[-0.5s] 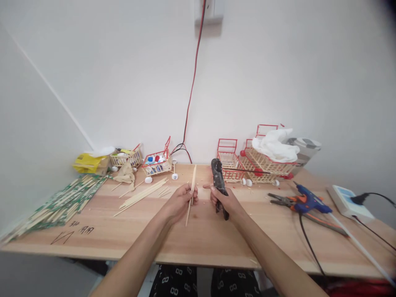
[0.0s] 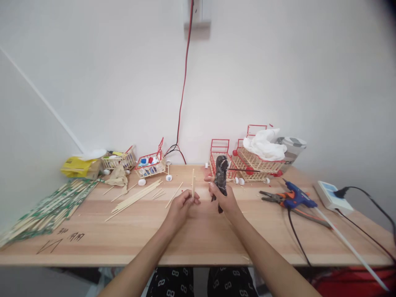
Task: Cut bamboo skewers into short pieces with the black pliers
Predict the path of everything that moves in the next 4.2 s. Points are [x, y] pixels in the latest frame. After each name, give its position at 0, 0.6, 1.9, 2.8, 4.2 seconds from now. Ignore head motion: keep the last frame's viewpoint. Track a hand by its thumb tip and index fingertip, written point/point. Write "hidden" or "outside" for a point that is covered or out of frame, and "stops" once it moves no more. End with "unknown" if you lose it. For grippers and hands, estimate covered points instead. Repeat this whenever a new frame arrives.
black pliers: [221, 177] [217, 180] [204, 178] [199, 181] [210, 203]
bamboo skewer: [192, 186] [190, 187] [199, 203] [196, 207] [188, 214]
left hand: [196, 198]/[199, 200] [193, 201]/[197, 203] [201, 228]/[197, 218] [201, 206]/[202, 212] [187, 223]/[188, 232]
right hand: [211, 183]/[206, 181] [208, 188]/[204, 186] [195, 187]/[200, 195] [194, 191]/[199, 197] [208, 210]/[214, 218]

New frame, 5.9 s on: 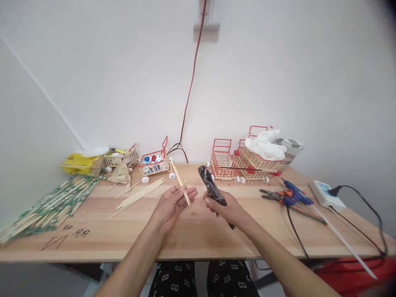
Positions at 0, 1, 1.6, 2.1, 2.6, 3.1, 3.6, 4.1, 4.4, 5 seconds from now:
black pliers: [213, 189] [222, 201] [220, 203] [221, 204] [215, 203] [208, 199] [206, 199] [208, 187] [211, 188] hidden
bamboo skewer: [181, 183] [196, 207] [195, 215] [196, 216] [193, 215] [189, 211] [186, 217] [177, 189] [182, 191] [182, 191]
left hand: [187, 188]/[185, 189] [199, 216]/[197, 220] [198, 223]/[196, 228] [197, 225]/[195, 230] [196, 224]/[192, 228] [192, 218]/[188, 222] [190, 219]/[184, 223] [174, 193]/[174, 194] [175, 194]/[175, 192] [134, 202]/[138, 199]
right hand: [206, 199]/[206, 200] [225, 200]/[220, 214] [222, 203]/[220, 218] [223, 205]/[223, 221] [215, 205]/[224, 219] [207, 201]/[219, 215] [205, 200]/[219, 214] [211, 181]/[209, 199] [212, 181]/[210, 199] unknown

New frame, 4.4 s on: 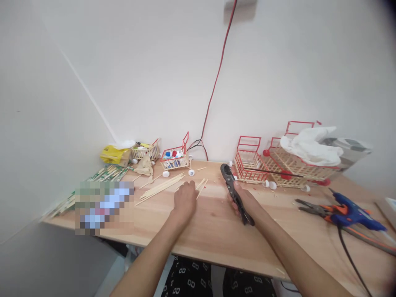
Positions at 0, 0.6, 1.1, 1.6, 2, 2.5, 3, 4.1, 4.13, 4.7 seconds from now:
black pliers: [233, 190] hidden hidden [235, 191] [239, 183] [248, 181] [245, 186] [250, 178] [249, 178] [239, 182]
bamboo skewer: hidden hidden [160, 181] [200, 178] [227, 200] [234, 195] [222, 190] [239, 180] [237, 181] [229, 188]
left hand: [194, 191]/[194, 189] [155, 194]/[159, 191] [152, 189]/[157, 184] [195, 190]/[197, 193] [228, 196]/[228, 204] [206, 196]/[206, 199] [214, 205]/[212, 212] [213, 190]/[210, 193] [220, 192]/[216, 195] [230, 200]/[231, 201]

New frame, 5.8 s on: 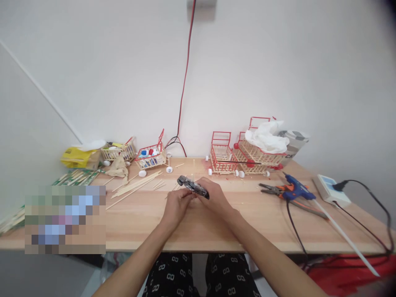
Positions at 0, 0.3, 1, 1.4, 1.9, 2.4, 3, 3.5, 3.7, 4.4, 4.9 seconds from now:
black pliers: [194, 187] [197, 182] [194, 176] [208, 178] [215, 191] [210, 190] [203, 191] [198, 192] stops
bamboo skewer: [192, 181] [195, 180] [189, 187] [183, 188] [191, 197] [190, 197] [186, 196] [182, 198] [181, 198] [180, 199] [178, 202]
left hand: [195, 195]/[199, 197] [195, 197]/[201, 198] [193, 201]/[195, 200] [185, 198]/[188, 205] [189, 208]/[191, 215] [186, 209]/[188, 222] [179, 211]/[178, 226] [171, 214]/[171, 227] stops
right hand: [197, 192]/[194, 192] [197, 188]/[198, 192] [189, 189]/[194, 194] [201, 184]/[204, 191] [213, 194]/[213, 204] [209, 194]/[215, 205] [202, 195]/[217, 206] [196, 196]/[209, 209] stops

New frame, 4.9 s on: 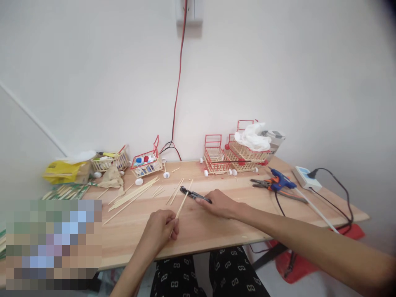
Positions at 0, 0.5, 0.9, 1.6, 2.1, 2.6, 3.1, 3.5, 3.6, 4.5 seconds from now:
black pliers: [197, 196] [195, 192] [196, 195] [204, 177] [208, 170] [209, 170] [215, 165] [211, 177] [213, 179] [229, 184]
bamboo skewer: [176, 192] [176, 192] [176, 192] [176, 192] [176, 192] [182, 186] [184, 195] [180, 193] [179, 192] [181, 190]
bamboo skewer: [182, 205] [182, 202] [181, 205] [165, 188] [178, 184] [182, 183] [184, 194] [181, 191] [181, 190] [184, 188]
short bamboo stick: [173, 191] [173, 191] [173, 191] [173, 191] [173, 191] [182, 184] [184, 196] [182, 193] stops
left hand: [178, 219]/[178, 232] [178, 216]/[178, 227] [178, 219]/[178, 231] [162, 200]/[162, 208] [175, 194]/[174, 193] [178, 194]/[176, 196] [182, 205]/[183, 208] [182, 197]/[180, 199] [182, 196]/[180, 199] [188, 191]/[184, 196]
right hand: [197, 198]/[209, 210] [195, 196]/[208, 206] [196, 197]/[210, 209] [205, 174]/[206, 192] [210, 165]/[204, 181] [209, 167]/[205, 182] [214, 165]/[213, 178] [210, 181]/[219, 185] [212, 184]/[221, 187] [222, 189]/[225, 177]

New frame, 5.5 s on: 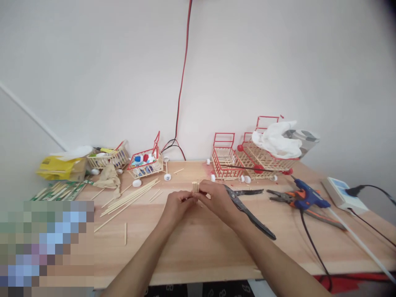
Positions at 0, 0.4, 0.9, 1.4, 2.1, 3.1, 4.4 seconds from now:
bamboo skewer: [196, 191] [201, 187] [202, 197] [198, 205] [200, 208] [198, 215] [203, 205]
bamboo skewer: [194, 191] [200, 187] [200, 197] [196, 205] [198, 209] [196, 215] [201, 206]
short bamboo stick: [197, 191] [203, 187] [204, 197] [200, 205] [202, 208] [200, 215] [205, 205]
left hand: [196, 198]/[199, 202] [201, 202]/[202, 210] [200, 208]/[209, 208] [207, 235]/[204, 231] [128, 231]/[128, 235] [158, 204]/[162, 205] [145, 201]/[153, 198]
right hand: [194, 194]/[199, 201] [197, 189]/[203, 197] [200, 193]/[201, 198] [196, 204]/[197, 208] [196, 205]/[200, 210] [195, 210]/[201, 216] [178, 172]/[178, 171]

